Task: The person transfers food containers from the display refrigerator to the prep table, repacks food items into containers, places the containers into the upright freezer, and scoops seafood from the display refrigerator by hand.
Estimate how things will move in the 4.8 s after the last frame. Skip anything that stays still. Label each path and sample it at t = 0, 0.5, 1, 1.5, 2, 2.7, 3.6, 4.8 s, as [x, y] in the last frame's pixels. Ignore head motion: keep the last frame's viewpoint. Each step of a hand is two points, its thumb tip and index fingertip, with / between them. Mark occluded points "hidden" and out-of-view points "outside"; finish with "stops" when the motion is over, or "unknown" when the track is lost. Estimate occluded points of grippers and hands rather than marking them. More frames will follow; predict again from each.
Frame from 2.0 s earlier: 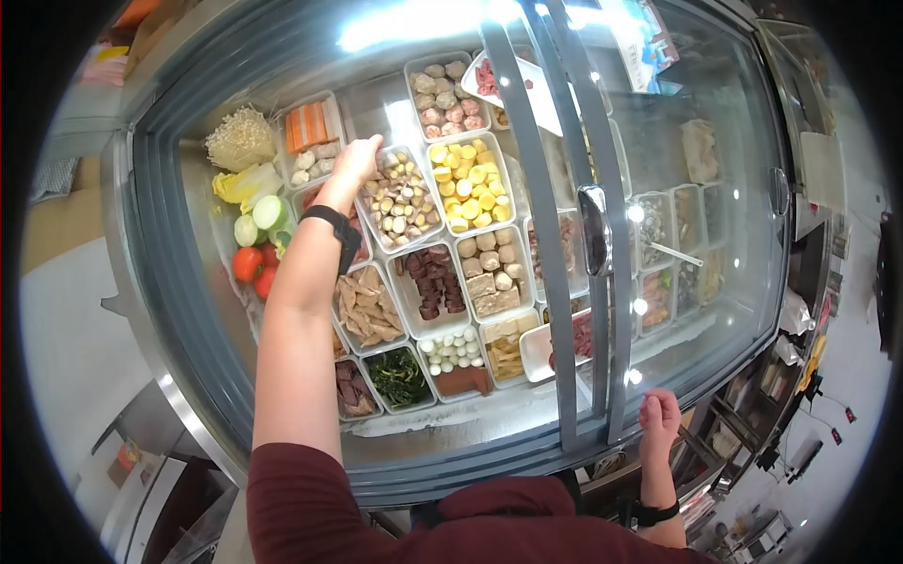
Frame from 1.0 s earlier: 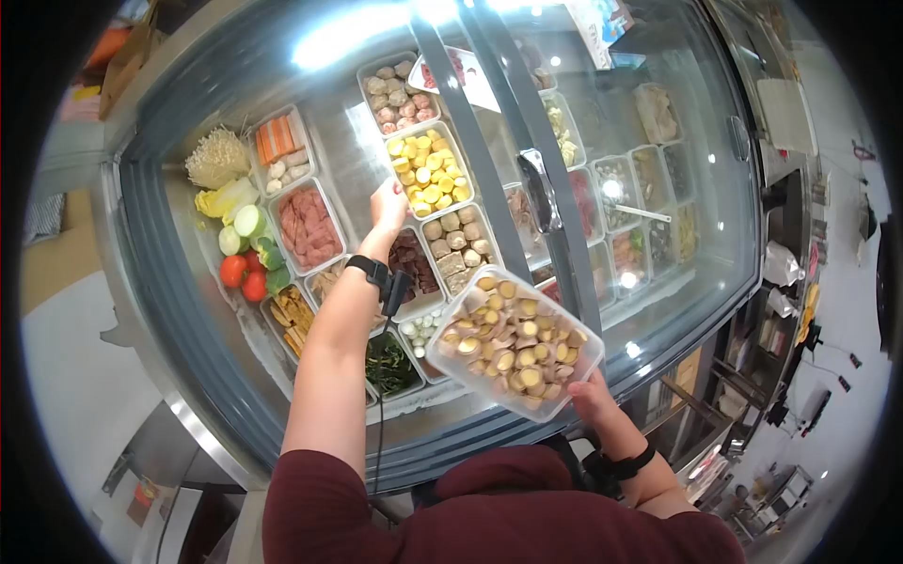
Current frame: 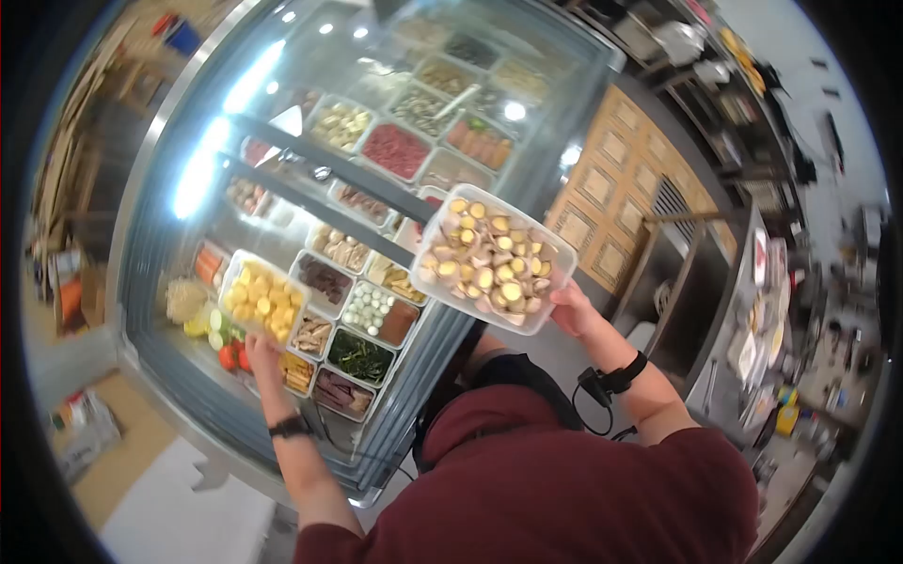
clear tub of brown rolls with yellow filling: [492, 259] [653, 344] [717, 460] [730, 428] [733, 424] stops
clear tub for yellow egg tofu slices: [262, 299] [519, 286] [708, 383] [732, 417] [745, 434] [743, 437] [740, 417] [754, 420]
left hand: [265, 334]/[261, 333] [503, 342]/[497, 310] [706, 401]/[708, 391] [728, 416]/[730, 414] [740, 444]/[738, 441] [731, 423]/[732, 415] [732, 414]/[733, 408] [760, 419]/[759, 406]
right hand: [551, 286]/[529, 268] [653, 383]/[639, 354] [699, 480]/[701, 467] [720, 439]/[720, 435] [738, 448]/[736, 442] [741, 452]/[740, 446] [741, 430]/[740, 423] [758, 434]/[757, 424]

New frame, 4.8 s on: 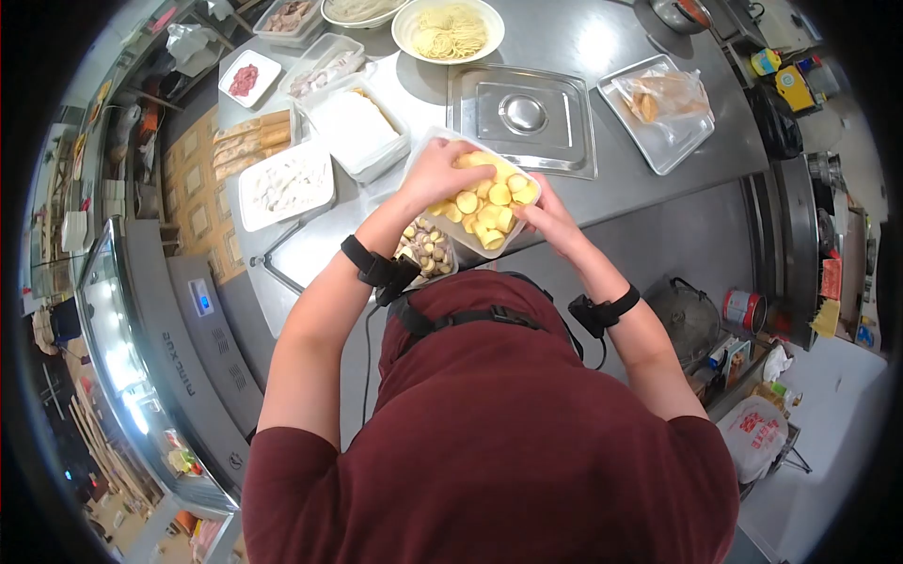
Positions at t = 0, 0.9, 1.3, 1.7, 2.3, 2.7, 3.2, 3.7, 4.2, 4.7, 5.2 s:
clear tub for yellow egg tofu slices: [474, 193] [412, 186] [382, 185] [379, 186] [406, 166] [428, 161] [466, 152] [470, 158] [470, 159] [406, 171] [420, 161]
left hand: [488, 173]/[465, 153] [412, 192]/[404, 172] [398, 209]/[378, 181] [389, 232]/[372, 201] [409, 214]/[381, 182] [406, 218]/[391, 187] [431, 244]/[434, 234] [421, 218]/[422, 204] [391, 197]/[391, 174] [416, 198]/[409, 174] [413, 193]/[412, 182]
right hand: [518, 207]/[517, 182] [436, 184]/[437, 137] [407, 202]/[389, 195] [406, 211]/[386, 208] [453, 170]/[419, 157] [477, 158]/[448, 134] [524, 149]/[507, 118] [531, 154]/[516, 124] [528, 157]/[513, 125] [438, 175]/[406, 159] [449, 175]/[417, 160]

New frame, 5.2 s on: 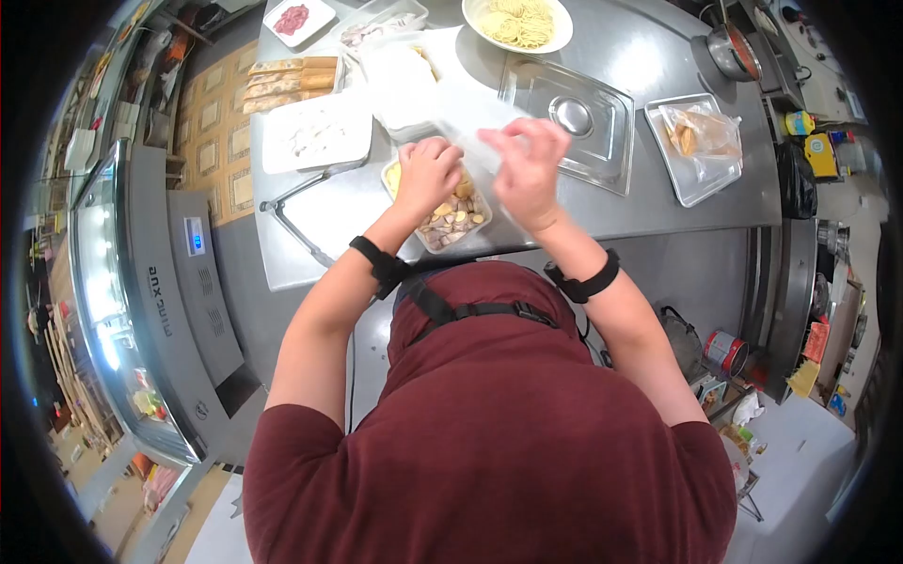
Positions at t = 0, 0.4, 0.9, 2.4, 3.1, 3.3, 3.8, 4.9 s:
clear tub for yellow egg tofu slices: [490, 137] [577, 181] [577, 201] [521, 169] [521, 169] [520, 168] [424, 61] hidden
left hand: [457, 169]/[458, 157] [449, 176]/[459, 160] [509, 207]/[519, 201] [435, 194]/[427, 164] [331, 230]/[334, 228] [298, 274]/[302, 278] [227, 363]/[229, 356] [150, 425]/[152, 424]
right hand: [515, 158]/[490, 135] [620, 201]/[628, 176] [611, 219]/[619, 200] [473, 218]/[472, 222] [546, 231]/[551, 250] [553, 195]/[549, 204] [463, 76]/[469, 94] [121, 362]/[126, 356]

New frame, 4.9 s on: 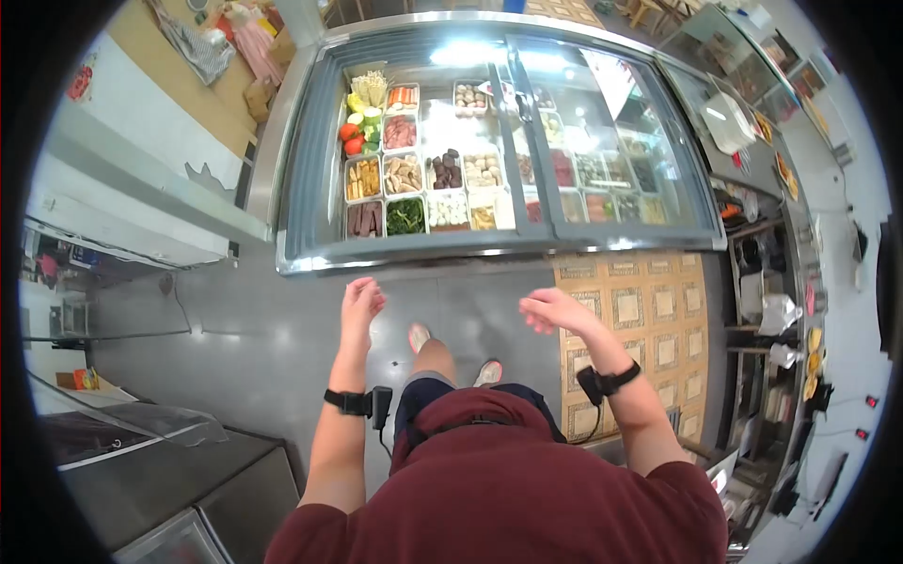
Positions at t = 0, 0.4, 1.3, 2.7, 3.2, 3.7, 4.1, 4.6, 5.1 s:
clear tub of orange crab sticks and fish cakes: [402, 97] [402, 97] [414, 80] [438, 106] [432, 104] [395, 126] [401, 123] [406, 123] [424, 119]
clear tub of grey and pink meatballs: [471, 97] [471, 97] [471, 97] hidden hidden [444, 119] [441, 104] stops
left hand: [373, 287]/[372, 283] [345, 150]/[348, 151] [392, 105]/[391, 112] [429, 110]/[424, 107] [423, 103]/[418, 103] [381, 121]/[385, 128] [388, 117]/[391, 124] [393, 117]/[396, 123] [408, 114]/[412, 119]
right hand: [524, 302]/[526, 313] [425, 127]/[436, 144] [429, 91]/[433, 93] [456, 108]/[459, 109] [452, 107]/[453, 109] [459, 121]/[461, 123] [475, 105]/[479, 108] [435, 117]/[438, 109] [455, 113]/[456, 109]

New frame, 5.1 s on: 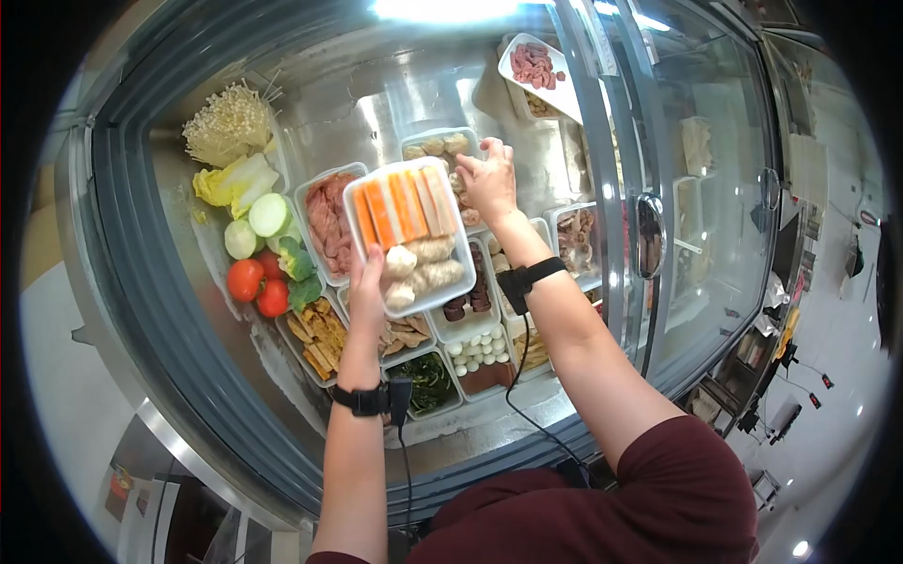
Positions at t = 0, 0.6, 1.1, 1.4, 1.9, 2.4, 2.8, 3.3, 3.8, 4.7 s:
clear tub of orange crab sticks and fish cakes: [409, 235] [454, 191] [442, 177] [444, 182] [444, 182] [440, 164] [540, 260] [537, 266] [534, 229] [534, 229]
clear tub of beige balls and slices: [508, 261] [508, 261] [508, 261] [508, 261] [527, 260] [530, 243] hidden hidden hidden hidden
clear tub of tan dumplings: [399, 334] [399, 334] [399, 334] [399, 334] [399, 334] [399, 334] [399, 334] [399, 334] [399, 334] [510, 284]
left hand: [373, 248]/[376, 230] [419, 195]/[404, 180] [416, 187]/[397, 174] [453, 266]/[434, 246] [498, 288]/[489, 273] [401, 166]/[414, 162] [511, 272]/[492, 257] [514, 279]/[489, 270] [385, 293]/[356, 289] [470, 286]/[462, 289]
right hand: [464, 166]/[466, 154] [491, 173]/[494, 155] [483, 161]/[480, 147] [553, 256]/[562, 242] [554, 241]/[561, 231] [483, 155]/[478, 145] [582, 256]/[575, 248] [574, 257]/[569, 252] [441, 277]/[442, 268] [566, 278]/[565, 258]

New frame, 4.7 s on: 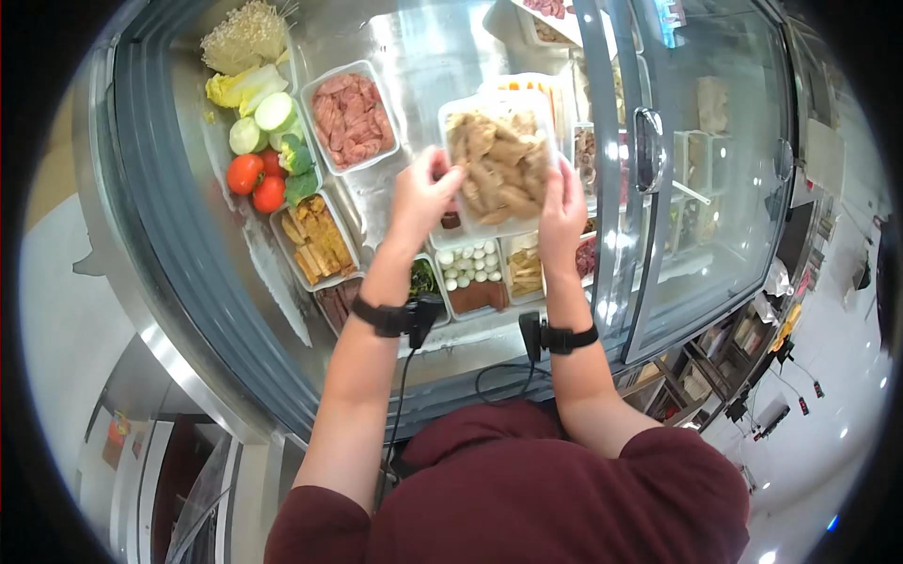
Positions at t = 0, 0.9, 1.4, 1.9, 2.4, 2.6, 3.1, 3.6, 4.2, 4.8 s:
clear tub of tan dumplings: [498, 164] [546, 86] [534, 81] [458, 240] [548, 531] outside outside outside outside outside
left hand: [460, 169]/[453, 173] [520, 77]/[490, 68] [508, 52]/[501, 45] [378, 235]/[392, 194] [476, 535]/[476, 461] outside/[545, 534] outside outside outside outside
right hand: [558, 171]/[559, 156] [588, 115]/[587, 107] [585, 96]/[547, 77] [513, 230]/[485, 176] [551, 520]/[569, 456] outside/[604, 531] outside outside outside outside

